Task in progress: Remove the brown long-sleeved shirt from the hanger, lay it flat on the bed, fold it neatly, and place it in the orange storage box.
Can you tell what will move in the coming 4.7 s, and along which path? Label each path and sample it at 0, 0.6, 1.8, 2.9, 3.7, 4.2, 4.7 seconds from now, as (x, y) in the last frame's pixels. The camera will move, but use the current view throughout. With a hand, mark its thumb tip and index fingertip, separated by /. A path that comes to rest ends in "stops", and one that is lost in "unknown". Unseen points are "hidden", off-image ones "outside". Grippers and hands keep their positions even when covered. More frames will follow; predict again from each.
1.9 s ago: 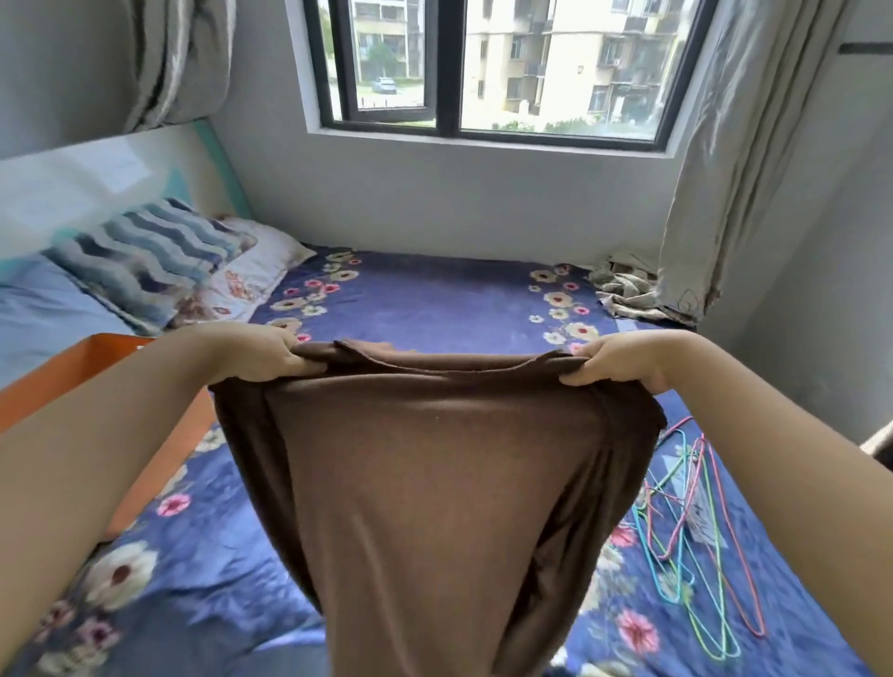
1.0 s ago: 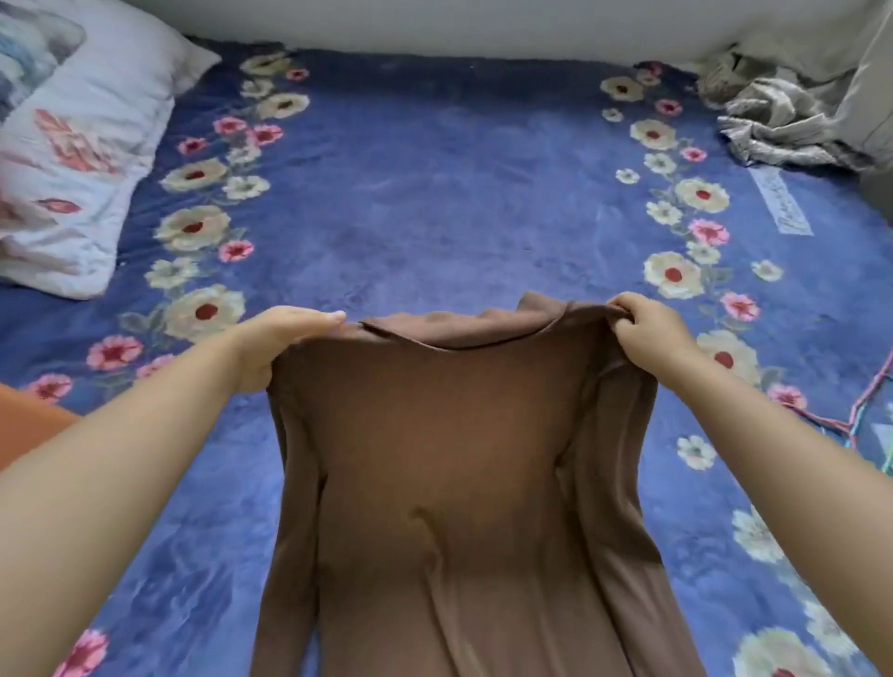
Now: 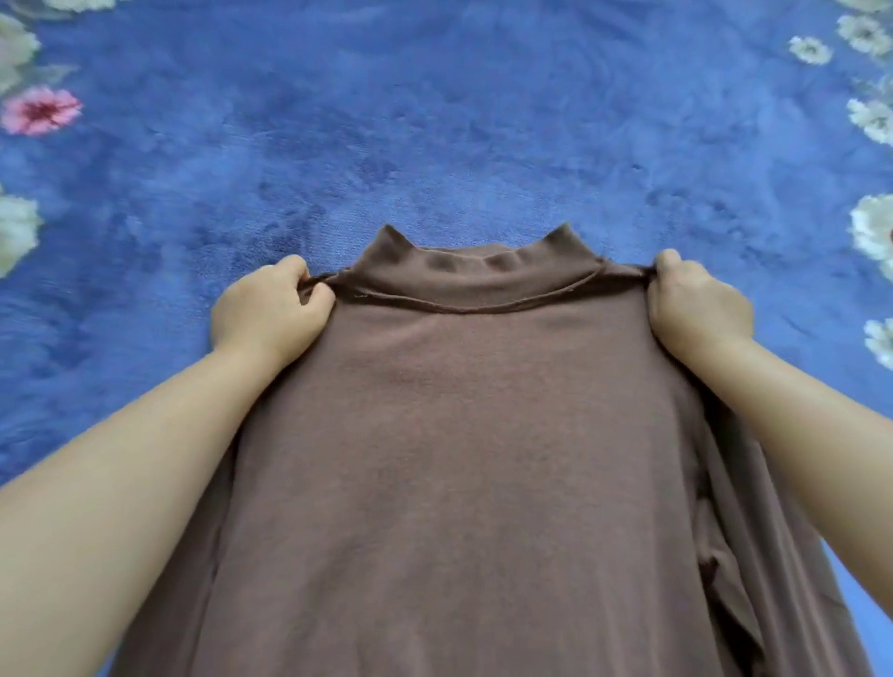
brown long-sleeved shirt: (474, 503) (504, 629) (541, 628) (511, 675) (465, 643) (480, 616) (472, 575)
left hand: (324, 276)/(300, 291) (514, 477)/(475, 405) (681, 557)/(634, 464) (437, 484)/(401, 464) (283, 404)/(290, 377) (413, 399)/(395, 406) (403, 413)/(383, 420)
right hand: (669, 271)/(671, 270) (735, 564)/(749, 556) outside (683, 497)/(659, 472) (723, 523)/(688, 500) (773, 359)/(750, 378) (688, 333)/(721, 335)

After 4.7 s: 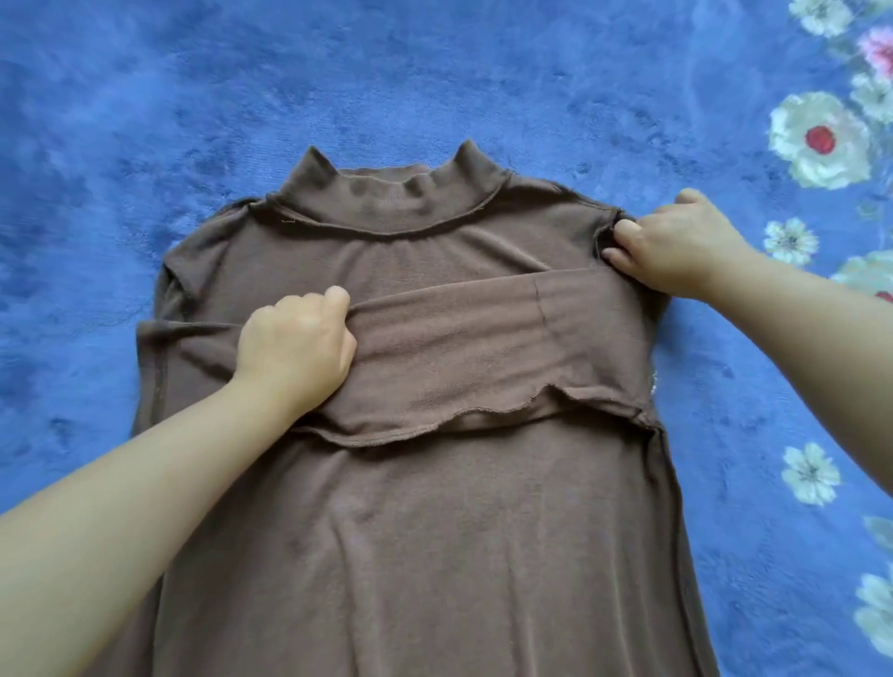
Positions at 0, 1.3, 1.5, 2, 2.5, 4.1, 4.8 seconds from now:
brown long-sleeved shirt: (405, 454) (424, 459) (423, 457) (433, 474) (422, 511) outside (445, 515)
left hand: (333, 324)/(318, 333) (421, 282)/(402, 281) (417, 288)/(388, 275) (173, 336)/(169, 368) (165, 538)/(123, 539) outside/(57, 286) (204, 350)/(223, 353)
right hand: (600, 238)/(633, 238) (677, 247)/(680, 249) (678, 274)/(678, 271) (539, 432)/(538, 435) (465, 475)/(476, 480) (436, 519)/(402, 524) (445, 435)/(429, 397)

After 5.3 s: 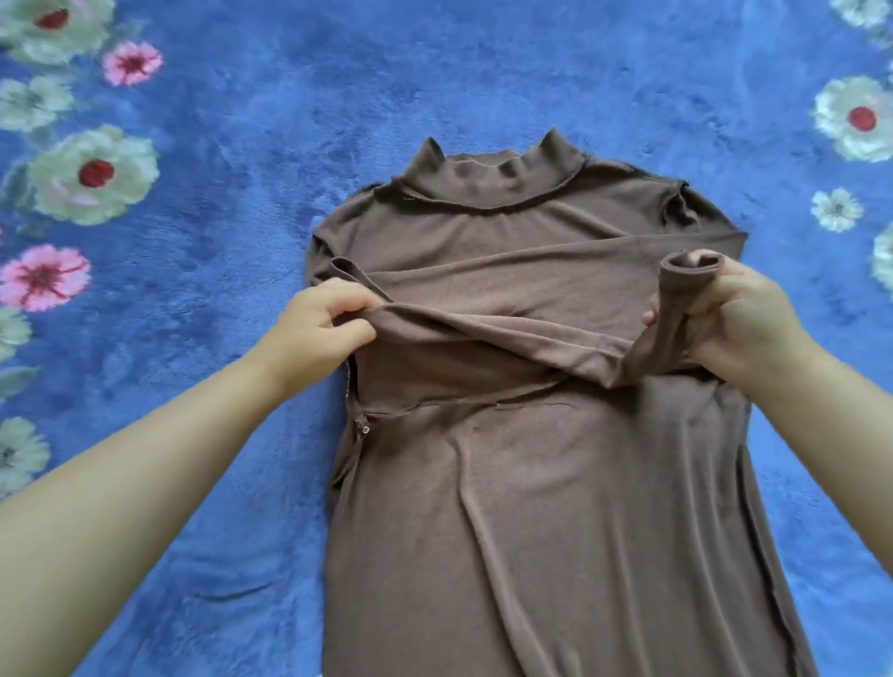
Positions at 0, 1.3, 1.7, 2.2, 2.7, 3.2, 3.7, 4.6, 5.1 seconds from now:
brown long-sleeved shirt: (537, 419) (522, 412) (513, 424) (518, 401) (528, 401) (524, 400) (512, 391) (513, 374) (511, 361)
left hand: (379, 323)/(393, 327) (333, 374)/(328, 382) (260, 346)/(259, 357) (296, 260)/(331, 252) (345, 244)/(345, 255) (410, 304)/(401, 268) (434, 350)/(403, 299) (371, 144)/(359, 153) (393, 169)/(366, 142)
right hand: (676, 312)/(674, 272) (505, 438)/(513, 448) (517, 394)/(505, 392) (758, 261)/(727, 253) (713, 285)/(735, 264) (738, 289)/(740, 251) (642, 272)/(645, 252) (639, 124)/(632, 126) (620, 153)/(637, 129)

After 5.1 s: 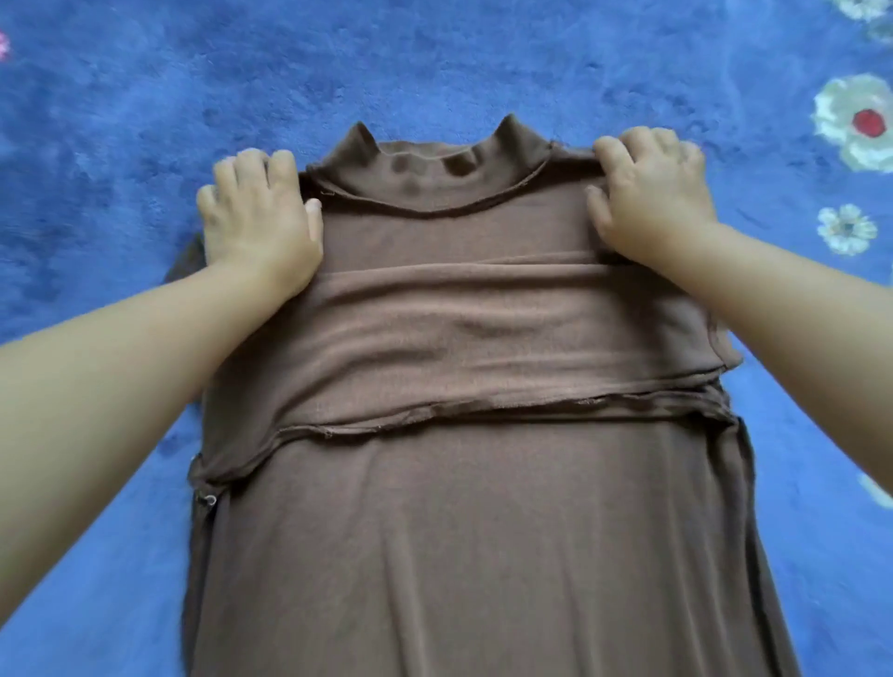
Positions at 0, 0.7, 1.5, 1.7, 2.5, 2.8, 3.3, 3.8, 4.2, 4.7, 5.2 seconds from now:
brown long-sleeved shirt: (467, 426) (494, 524) outside outside (508, 650) (507, 624) (471, 634) (458, 604) (459, 604) (469, 598) outside
left hand: (309, 194)/(274, 160) (400, 649)/(384, 536) outside outside outside (135, 634)/(149, 611) (151, 456)/(120, 488) (163, 406)/(160, 393) (165, 620)/(167, 556) outside outside
right hand: (592, 177)/(612, 147) (663, 622)/(658, 549) outside outside outside (630, 645)/(620, 632) (313, 443)/(323, 433) (264, 625)/(296, 605) (456, 625)/(482, 616) outside/(730, 628) outside

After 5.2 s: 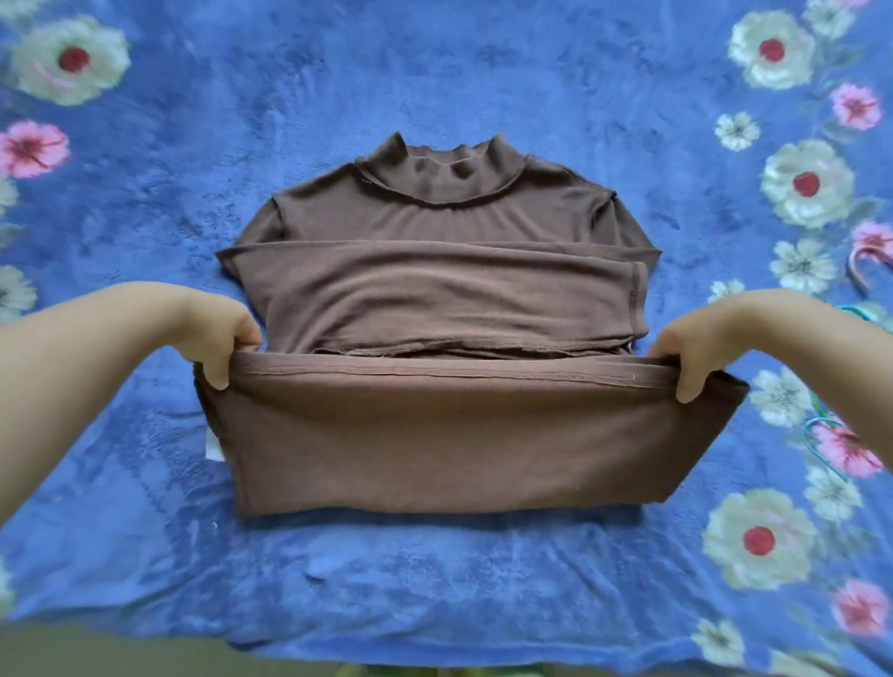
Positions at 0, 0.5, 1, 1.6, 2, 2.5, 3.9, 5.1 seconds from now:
brown long-sleeved shirt: (453, 342) (451, 288) (452, 277) (443, 271) (434, 271) (441, 272) (486, 285) (331, 258)
left hand: (214, 382)/(231, 361) (212, 177)/(221, 179) (229, 146)/(232, 147) (410, 226)/(415, 185) (444, 300)/(422, 280) (452, 334)/(438, 301) (550, 187)/(564, 183) (202, 259)/(257, 243)
right hand: (686, 405)/(658, 393) (683, 177)/(666, 184) (652, 144)/(640, 151) (556, 248)/(563, 209) (611, 315)/(629, 309) (640, 356)/(651, 363) (598, 362)/(593, 370) (352, 380)/(331, 359)

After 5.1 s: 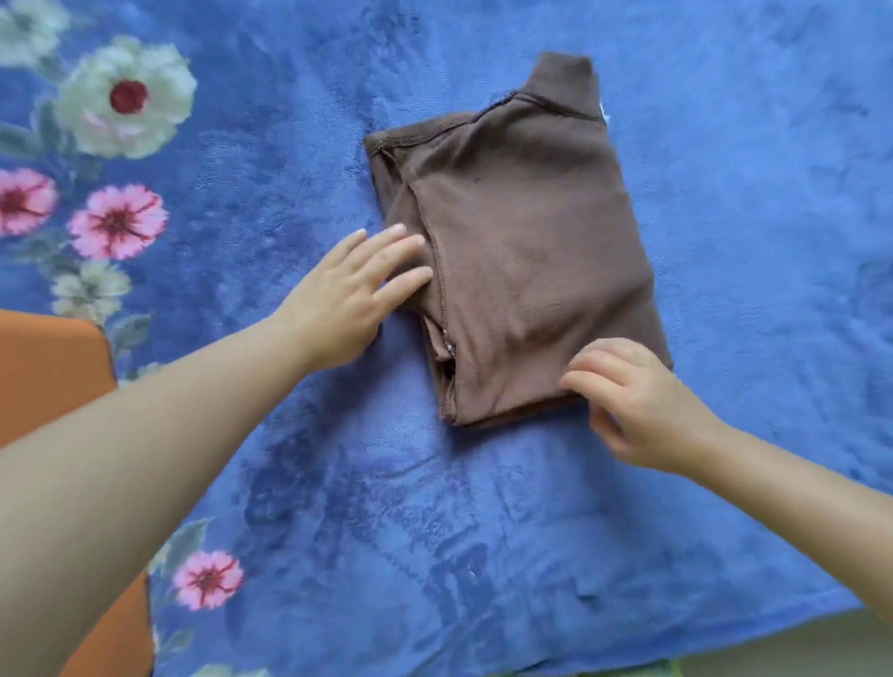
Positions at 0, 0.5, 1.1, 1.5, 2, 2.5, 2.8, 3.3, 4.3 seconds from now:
brown long-sleeved shirt: (523, 258) (524, 256) (541, 237) (544, 224) (533, 231) (531, 239) (536, 240) (568, 361) hidden
left hand: (367, 301)/(419, 265) (459, 279)/(467, 281) (461, 263)/(469, 266) (485, 199)/(447, 218) (456, 203)/(416, 160) (470, 202)/(383, 196) (495, 224)/(468, 253) (507, 372)/(493, 349) unknown
right hand: (600, 389)/(564, 372) (627, 256)/(571, 263) (599, 215)/(594, 242) (627, 149)/(648, 177) (636, 128)/(651, 117) (591, 182)/(629, 142) (588, 194)/(587, 212) (649, 315)/(614, 323) unknown

